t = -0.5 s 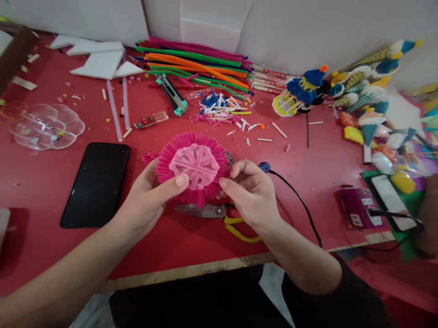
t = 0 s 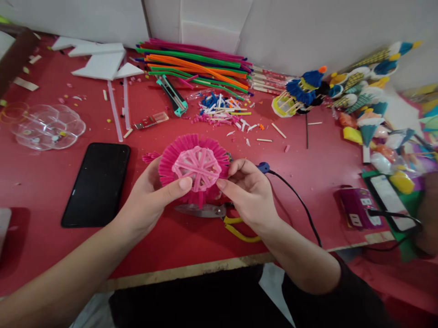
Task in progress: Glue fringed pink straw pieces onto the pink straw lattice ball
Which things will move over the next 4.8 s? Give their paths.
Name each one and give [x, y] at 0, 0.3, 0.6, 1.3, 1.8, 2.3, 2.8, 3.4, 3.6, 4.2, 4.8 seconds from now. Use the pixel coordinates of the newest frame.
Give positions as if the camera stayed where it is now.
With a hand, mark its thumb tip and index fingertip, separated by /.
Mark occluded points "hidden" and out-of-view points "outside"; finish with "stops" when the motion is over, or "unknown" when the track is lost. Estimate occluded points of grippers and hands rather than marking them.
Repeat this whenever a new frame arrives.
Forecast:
pink straw lattice ball with fringe: [195, 169] [196, 170] [192, 168] [172, 154] [189, 167] [197, 167] [192, 170] [161, 148] [165, 147] [163, 146] [169, 150]
blue hot glue gun: [253, 170] [253, 170] [253, 170] [253, 170] [253, 170] [253, 170] [253, 170] [253, 170] [253, 170] [252, 149] [251, 188]
left hand: [195, 177]/[187, 159] [196, 178]/[187, 160] [189, 172]/[182, 160] [157, 150]/[163, 150] [183, 180]/[173, 151] [151, 157]/[178, 151] [186, 181]/[181, 157] [129, 136]/[141, 132] [137, 138]/[153, 135] [153, 151]/[154, 144] [160, 154]/[165, 152]
right hand: [214, 180]/[231, 179] [213, 179]/[231, 180] [227, 174]/[229, 178] [219, 176]/[225, 186] [227, 174]/[217, 182] [220, 174]/[214, 178] [213, 184]/[208, 184] [256, 170]/[239, 151] [259, 175]/[238, 160] [252, 168]/[249, 150] [239, 191]/[235, 180]

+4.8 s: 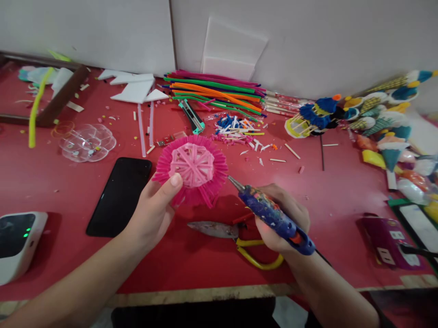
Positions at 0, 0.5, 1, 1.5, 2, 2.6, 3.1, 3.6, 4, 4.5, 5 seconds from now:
pink straw lattice ball with fringe: [192, 169] [193, 171] [196, 173] [198, 174] [197, 173] [194, 172] [192, 170] [190, 169] [182, 162] [168, 155] [175, 160]
blue hot glue gun: [272, 215] [267, 222] [264, 221] [264, 220] [265, 220] [266, 218] [266, 219] [266, 218] [258, 214] [260, 194] [275, 195]
left hand: [187, 175]/[187, 170] [191, 178]/[189, 176] [189, 174]/[192, 171] [190, 175]/[193, 171] [190, 175]/[191, 173] [187, 173]/[190, 169] [185, 172]/[187, 169] [188, 173]/[182, 169] [167, 156]/[172, 154] [141, 149]/[160, 144] [152, 152]/[167, 151]
right hand: [255, 212]/[253, 201] [252, 218]/[250, 213] [255, 218]/[252, 214] [257, 217]/[254, 215] [258, 216]/[256, 216] [261, 219]/[260, 217] [261, 220]/[263, 218] [259, 220]/[262, 218] [255, 220]/[256, 214] [281, 195]/[257, 185] [243, 199]/[231, 200]

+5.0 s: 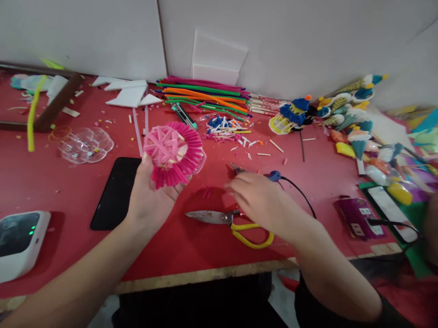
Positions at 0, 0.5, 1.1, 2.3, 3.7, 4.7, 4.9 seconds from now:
pink straw lattice ball with fringe: [172, 154] [173, 155] [186, 164] [192, 166] [193, 166] stops
short pink straw piece: [206, 192] [206, 192] [231, 175] [216, 178] [215, 179] [216, 181] [219, 182]
left hand: [153, 147]/[165, 147] [159, 151]/[167, 152] [176, 162]/[176, 168] [188, 167]/[182, 172] [191, 169]/[187, 172] [191, 168]/[187, 163] [192, 170]/[188, 161]
right hand: [234, 188]/[225, 190] [211, 179]/[207, 186] [228, 176]/[231, 179] [218, 183]/[234, 183] [216, 183]/[237, 184] [221, 184]/[231, 183] [224, 181]/[223, 185]

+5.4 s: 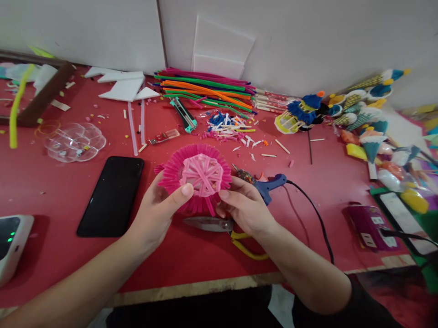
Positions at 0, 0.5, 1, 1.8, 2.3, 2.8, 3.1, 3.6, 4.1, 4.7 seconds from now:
pink straw lattice ball with fringe: [198, 178] [199, 178] [200, 179] [193, 173] [202, 181] [197, 178] [200, 181] [197, 175] [180, 161] [179, 162]
blue hot glue gun: [261, 186] [261, 186] [261, 186] [261, 186] [261, 186] [261, 186] [261, 186] [261, 186] [258, 187] [260, 199]
left hand: [196, 183]/[189, 169] [197, 184]/[190, 168] [198, 184]/[191, 170] [190, 179]/[178, 161] [187, 180]/[185, 175] [187, 175]/[188, 170] [187, 179]/[185, 166] [190, 188]/[180, 176] [151, 153]/[160, 150] [170, 169]/[166, 170]
right hand: [216, 194]/[219, 195] [215, 194]/[216, 194] [216, 195]/[218, 195] [232, 184]/[226, 189] [226, 189]/[229, 195] [221, 195]/[224, 199] [228, 198]/[226, 204] [219, 192]/[223, 203] [276, 189]/[258, 174] [248, 203]/[243, 192]

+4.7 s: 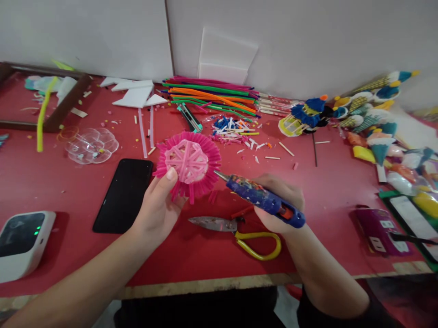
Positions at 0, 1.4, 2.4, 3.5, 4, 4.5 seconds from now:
right hand: [252, 204]/[247, 193] [254, 204]/[253, 200] stops

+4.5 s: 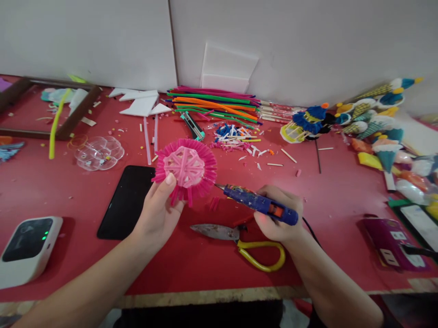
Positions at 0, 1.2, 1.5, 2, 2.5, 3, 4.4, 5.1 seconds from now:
pink straw lattice ball with fringe: [185, 169] [181, 165] [175, 165] [177, 167] [177, 167] [186, 171] [200, 179] [201, 179]
blue hot glue gun: [259, 204] [283, 202] stops
short pink straw piece: [214, 204] [214, 204] [214, 204] [214, 202] [215, 200] [215, 198] [224, 194] [222, 196]
left hand: [177, 172]/[172, 175] [171, 169]/[169, 171] [165, 168]/[165, 171] [164, 169]/[169, 169] [164, 168]/[168, 168] [174, 176]/[170, 183] [197, 184]/[187, 182] [198, 185]/[187, 185]
right hand: [258, 208]/[259, 208] [300, 198]/[277, 194] [286, 194]/[268, 189] [218, 209]/[206, 205] [215, 208]/[209, 210] [226, 198]/[214, 200] [230, 195]/[225, 198] [230, 197]/[222, 200]

